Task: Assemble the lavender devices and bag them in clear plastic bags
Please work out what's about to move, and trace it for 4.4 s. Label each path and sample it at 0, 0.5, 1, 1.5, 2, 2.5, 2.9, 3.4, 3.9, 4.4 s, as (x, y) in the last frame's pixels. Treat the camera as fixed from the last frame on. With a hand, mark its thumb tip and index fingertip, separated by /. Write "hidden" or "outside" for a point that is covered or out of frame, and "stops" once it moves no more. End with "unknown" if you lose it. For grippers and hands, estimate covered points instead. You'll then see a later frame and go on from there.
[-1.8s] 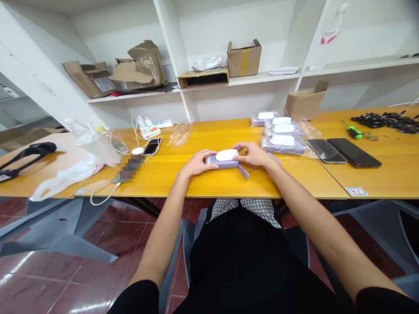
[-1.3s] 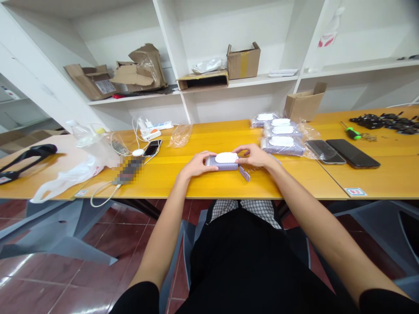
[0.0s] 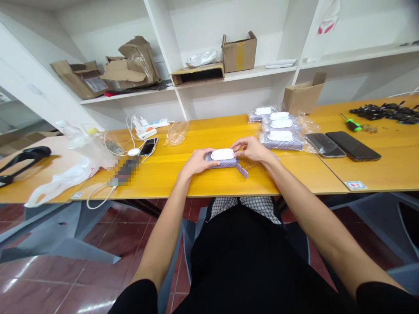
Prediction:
left hand: (220, 163)/(219, 153) (220, 162)/(216, 153) (220, 161)/(218, 153) (221, 162)/(218, 153) (223, 163)/(219, 149) (224, 162)/(220, 150) (228, 161)/(223, 146) (231, 160)/(222, 145) (230, 160)/(225, 147) (230, 160)/(224, 148)
right hand: (234, 155)/(230, 150) (234, 157)/(231, 149) (233, 152)/(231, 151) (236, 155)/(233, 149) (235, 156)/(232, 148) (231, 161)/(228, 141) (229, 165)/(222, 145) (230, 165)/(219, 145) stops

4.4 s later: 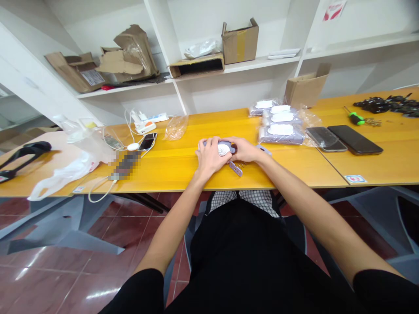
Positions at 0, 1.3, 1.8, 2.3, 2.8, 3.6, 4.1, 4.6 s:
lavender device body with white oval panel: (223, 148) (215, 156) (223, 158) (222, 152) (223, 154) (226, 156) stops
lavender end cap: (264, 150) (263, 151) (260, 150) (254, 154) (249, 154) stops
left hand: (229, 154)/(223, 143) (213, 166)/(215, 148) (221, 167)/(223, 147) (223, 160)/(219, 146) (226, 165)/(223, 150) stops
right hand: (227, 162)/(216, 141) (254, 158)/(252, 151) (252, 157)/(251, 153) (250, 161)/(248, 149) (250, 165)/(247, 151) (249, 166)/(247, 150) (249, 166)/(243, 146) (249, 166)/(241, 149)

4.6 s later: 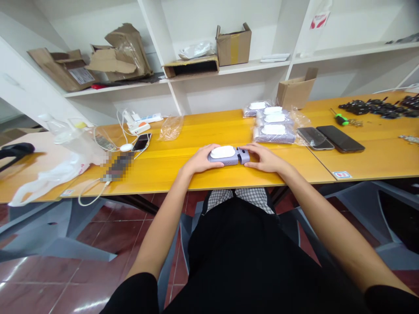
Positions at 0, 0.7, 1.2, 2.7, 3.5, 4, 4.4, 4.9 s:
right hand: (245, 165)/(237, 149) (247, 162)/(242, 144) (247, 162)/(245, 141) (247, 148)/(244, 144) (241, 150)/(246, 144) stops

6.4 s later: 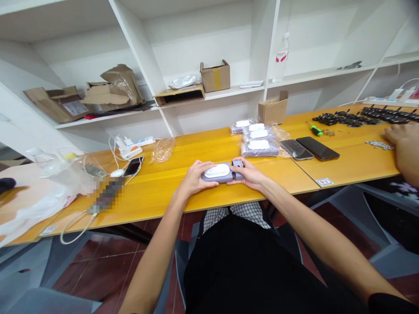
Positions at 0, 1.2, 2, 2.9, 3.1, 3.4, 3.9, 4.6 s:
right hand: (229, 168)/(234, 162) (232, 189)/(232, 166) (228, 182)/(234, 159) (230, 167)/(233, 164) (230, 169)/(233, 163) stops

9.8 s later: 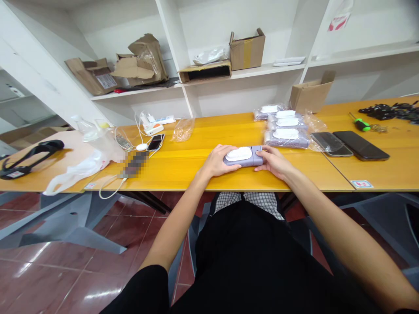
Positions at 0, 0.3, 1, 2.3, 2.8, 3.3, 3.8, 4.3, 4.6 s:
left hand: (240, 167)/(239, 151) (240, 166)/(238, 150) (240, 167)/(239, 152) (229, 159)/(229, 146) (171, 155)/(164, 155) (198, 146)/(198, 140) (236, 167)/(239, 146) stops

